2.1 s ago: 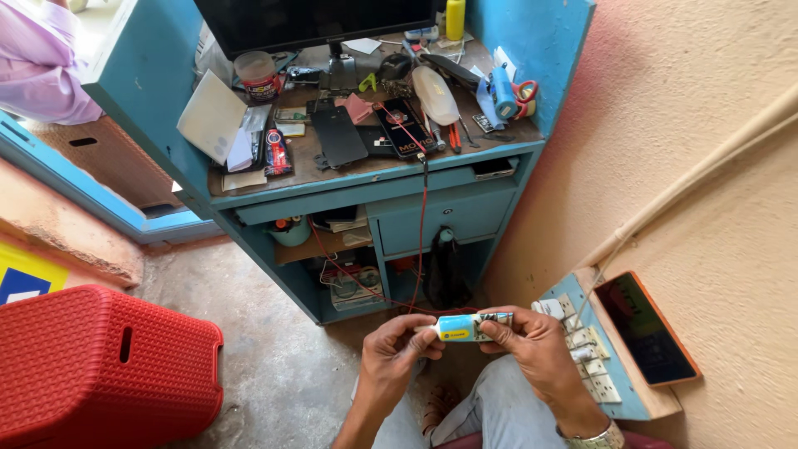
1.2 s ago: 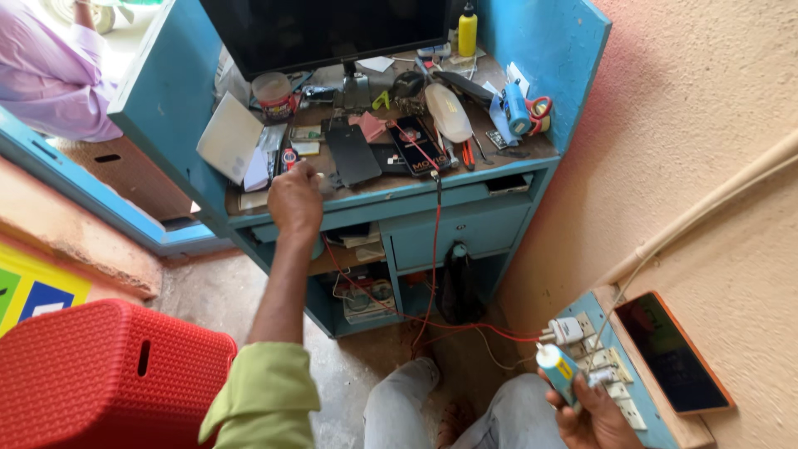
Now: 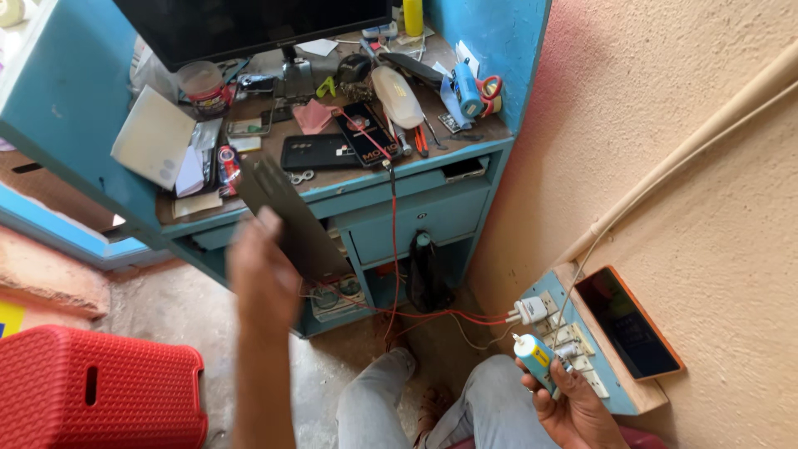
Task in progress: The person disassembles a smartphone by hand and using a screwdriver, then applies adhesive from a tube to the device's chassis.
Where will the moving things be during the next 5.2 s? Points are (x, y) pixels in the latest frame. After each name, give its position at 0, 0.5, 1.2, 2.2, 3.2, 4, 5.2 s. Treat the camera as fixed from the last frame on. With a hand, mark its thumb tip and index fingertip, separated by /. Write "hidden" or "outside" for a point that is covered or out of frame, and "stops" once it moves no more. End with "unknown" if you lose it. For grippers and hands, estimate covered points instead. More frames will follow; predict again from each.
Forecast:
blue and yellow adhesive tube: (537, 362) (528, 397) (452, 428) (454, 429) (457, 423) (468, 411) (478, 401)
black phone back cover: (292, 221) (424, 437) outside stops
left hand: (268, 222)/(272, 209) (380, 399)/(409, 357) (383, 415)/(422, 368) (381, 421)/(413, 370) (380, 425)/(413, 371) (377, 426)/(409, 372) (377, 430)/(408, 376)
right hand: (559, 362)/(536, 346) (541, 404)/(521, 385) (453, 444)/(449, 411) (455, 442)/(453, 413) (458, 435)/(456, 410) (465, 422)/(462, 397) (476, 411)/(475, 388)

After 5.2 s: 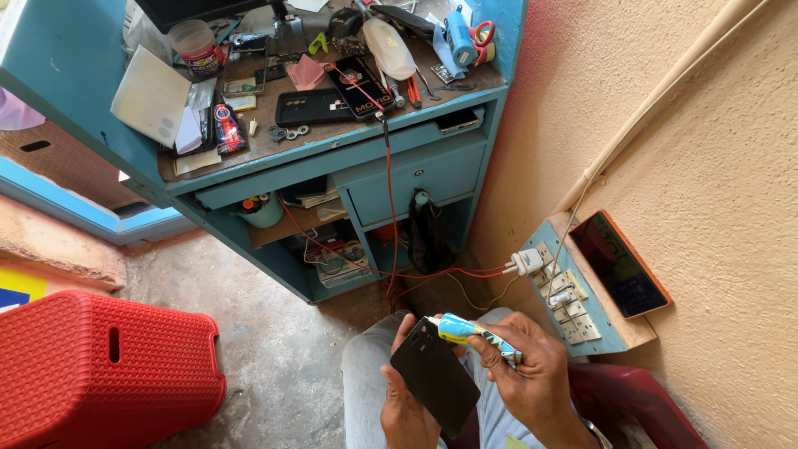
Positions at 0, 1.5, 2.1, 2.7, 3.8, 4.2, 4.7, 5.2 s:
blue and yellow adhesive tube: (474, 335) (476, 337) (479, 347) (484, 355) (492, 367) (495, 374) (503, 381) (521, 381)
black phone back cover: (435, 375) (430, 374) (426, 371) (421, 367) (411, 360) (406, 357) (404, 356) (400, 352)
left hand: (378, 365)/(408, 319) (374, 365)/(404, 318) (368, 365)/(398, 315) (363, 358)/(395, 309) (350, 354)/(382, 302) (343, 354)/(376, 299) (340, 352)/(374, 297) (335, 344)/(367, 292)
right hand: (472, 344)/(471, 323) (474, 345)/(473, 325) (478, 356)/(478, 338) (483, 363)/(482, 345) (490, 376)/(488, 358) (494, 380)/(491, 367) (500, 387)/(499, 375) (518, 389)/(515, 375)

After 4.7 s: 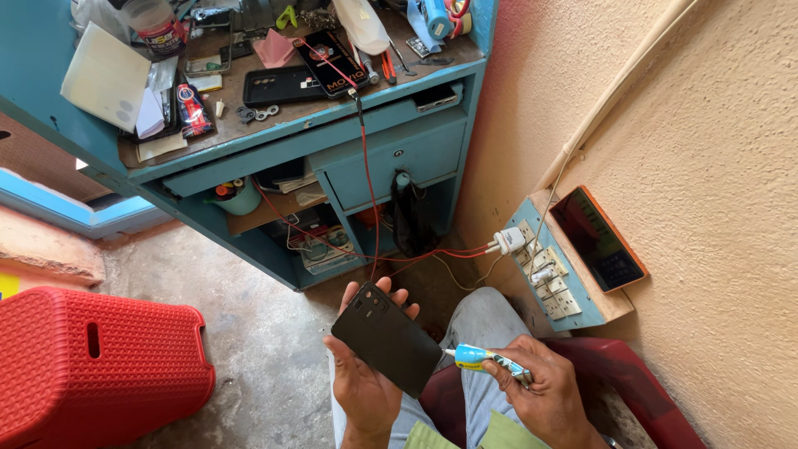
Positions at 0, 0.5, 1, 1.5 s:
blue and yellow adhesive tube: (489, 360) (506, 359) (435, 322) (408, 315)
black phone back cover: (387, 339) (384, 336) (403, 332) (402, 337)
left hand: (321, 338)/(355, 282) (316, 331)/(348, 278) (344, 313)/(384, 277) (345, 317)/(398, 281)
right hand: (486, 366)/(485, 355) (502, 367)/(500, 354) (437, 330)/(433, 318) (407, 322)/(404, 304)

